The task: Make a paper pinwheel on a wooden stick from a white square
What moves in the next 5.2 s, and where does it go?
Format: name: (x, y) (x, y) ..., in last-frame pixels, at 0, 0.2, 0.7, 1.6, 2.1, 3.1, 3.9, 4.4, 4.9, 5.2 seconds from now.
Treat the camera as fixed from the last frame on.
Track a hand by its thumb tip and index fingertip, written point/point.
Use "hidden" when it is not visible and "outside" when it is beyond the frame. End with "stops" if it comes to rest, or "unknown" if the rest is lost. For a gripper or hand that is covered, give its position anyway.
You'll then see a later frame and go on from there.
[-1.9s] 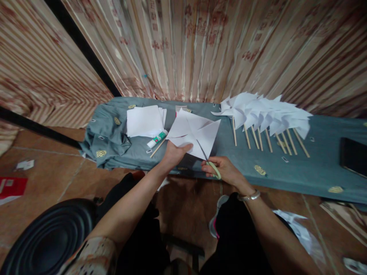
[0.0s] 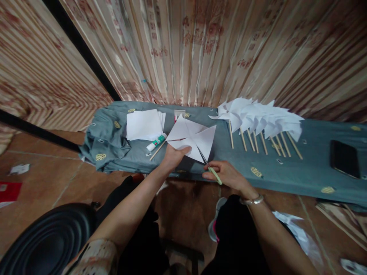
white paper square with diagonal cuts: (191, 137) (188, 135) (193, 147) (190, 149) (188, 149) (189, 145) stops
green-handled scissors: (209, 167) (219, 166) (225, 152) (235, 155) stops
green and white glue stick: (157, 142) (157, 142) (157, 142) (157, 142) (158, 140) (195, 145) (215, 139) (203, 137) (200, 138) (199, 138)
white glue stick cap: (150, 147) (150, 147) (150, 147) (150, 147) (160, 149) (185, 153) (159, 137) (158, 141) stops
left hand: (192, 147)/(187, 138) (190, 144)/(183, 138) (194, 154)/(190, 146) (174, 149)/(175, 139) (157, 146)/(157, 138) (185, 156)/(186, 154) (168, 143)/(169, 135) (194, 166)/(195, 154) stops
right hand: (200, 176)/(203, 174) (211, 173)/(216, 171) (227, 156)/(233, 149) (198, 151)/(195, 145) (192, 150)/(189, 144) (193, 142)/(194, 146) (213, 136)/(211, 141) (196, 139)/(200, 141) unknown

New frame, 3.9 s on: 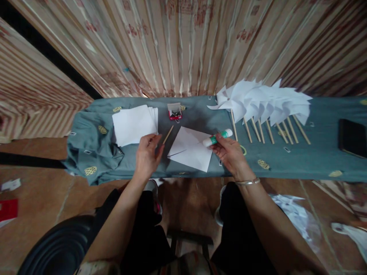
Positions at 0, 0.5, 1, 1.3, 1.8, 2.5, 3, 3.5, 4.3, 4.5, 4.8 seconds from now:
green and white glue stick: (218, 137) (204, 136) (201, 136) (200, 136) (198, 138) (197, 141) (201, 139) (202, 139) (202, 135) (201, 136) (198, 136)
left hand: (165, 147)/(165, 137) (196, 167)/(197, 153) stops
right hand: (216, 135)/(214, 139) (196, 139)/(201, 140) unknown

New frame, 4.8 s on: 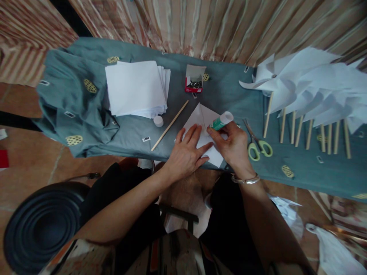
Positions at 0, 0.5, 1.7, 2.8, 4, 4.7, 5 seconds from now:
white paper square with diagonal cuts: (205, 134) (206, 134) (212, 139) (212, 139) (212, 139) (212, 139) (215, 144)
green and white glue stick: (221, 121) (240, 119) (238, 133) (213, 142) (201, 148) (157, 121) (157, 121)
white glue stick cap: (158, 121) (158, 121) (177, 130) (189, 143) (183, 153) (146, 129) (148, 129)
left hand: (208, 159)/(212, 143) (208, 160)/(212, 145) (179, 134)/(177, 122) (195, 150)/(191, 136) (192, 159)/(191, 147) (155, 129)/(150, 122) (193, 158)/(194, 145)
right hand: (209, 129)/(213, 129) (233, 121)/(230, 122) (240, 135)/(237, 130) (214, 150)/(215, 140) (203, 150)/(202, 147) (234, 156)/(230, 146) (215, 167)/(211, 149)

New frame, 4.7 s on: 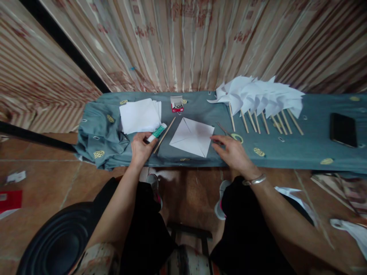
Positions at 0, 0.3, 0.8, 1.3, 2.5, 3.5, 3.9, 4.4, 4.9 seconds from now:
white paper square with diagonal cuts: (192, 137) (194, 136) (193, 131) (191, 125) (192, 126) (192, 126) (192, 128) stops
left hand: (155, 139)/(151, 135) (184, 153)/(183, 143) (194, 152)/(194, 145) (191, 146)/(192, 146) stops
right hand: (212, 145)/(208, 139) (204, 159)/(197, 145) (203, 156)/(200, 144) (200, 142)/(199, 140) (199, 145)/(194, 141) (196, 142)/(188, 134) (205, 136)/(197, 128) (203, 142)/(193, 138) (210, 131)/(203, 123)

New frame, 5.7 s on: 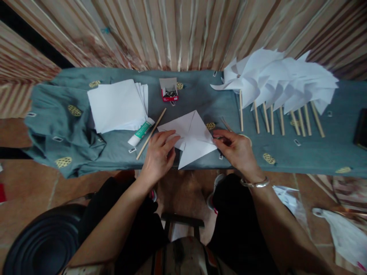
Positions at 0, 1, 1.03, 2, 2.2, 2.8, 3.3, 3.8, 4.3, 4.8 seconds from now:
left hand: (173, 148)/(182, 138) (186, 166)/(190, 162) (186, 166)/(190, 162) (187, 165)/(190, 159) (187, 165)/(190, 158) (187, 165)/(190, 158) (187, 166)/(190, 159) (188, 166)/(190, 161) (187, 166)/(190, 161) (184, 167)/(190, 159)
right hand: (214, 140)/(211, 134) (202, 154)/(197, 152) (201, 154)/(197, 152) (190, 146)/(191, 148) (190, 145)/(191, 147) (189, 146)/(191, 146) (189, 146)/(184, 144) (190, 151)/(178, 144) (192, 152)/(181, 141) (198, 128)/(197, 114)

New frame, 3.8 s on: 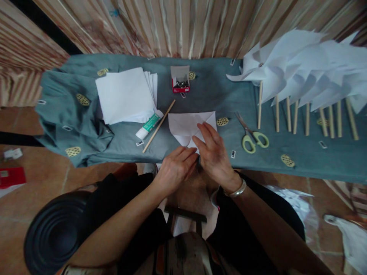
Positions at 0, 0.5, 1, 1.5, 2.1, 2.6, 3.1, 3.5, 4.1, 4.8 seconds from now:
white paper square with diagonal cuts: (192, 133) (192, 133) (192, 134) (189, 140) (187, 143) (204, 132) (203, 136) (202, 133) (200, 130) (199, 131)
left hand: (197, 163)/(199, 157) (196, 163)/(200, 157) (193, 164)/(200, 155) (181, 157)/(188, 152) (186, 166)/(196, 154) (199, 163)/(208, 150) (202, 158)/(203, 154) (200, 153)/(201, 152) (197, 155)/(202, 149) (196, 154)/(201, 150)
right hand: (200, 147)/(187, 139) (202, 148)/(190, 136) (209, 122)/(210, 106) (213, 132)/(212, 125) (202, 140)/(203, 127) (226, 137)/(224, 131) (228, 150)/(223, 144) (211, 146)/(206, 145) (204, 141)/(201, 136) (202, 141)/(198, 139)

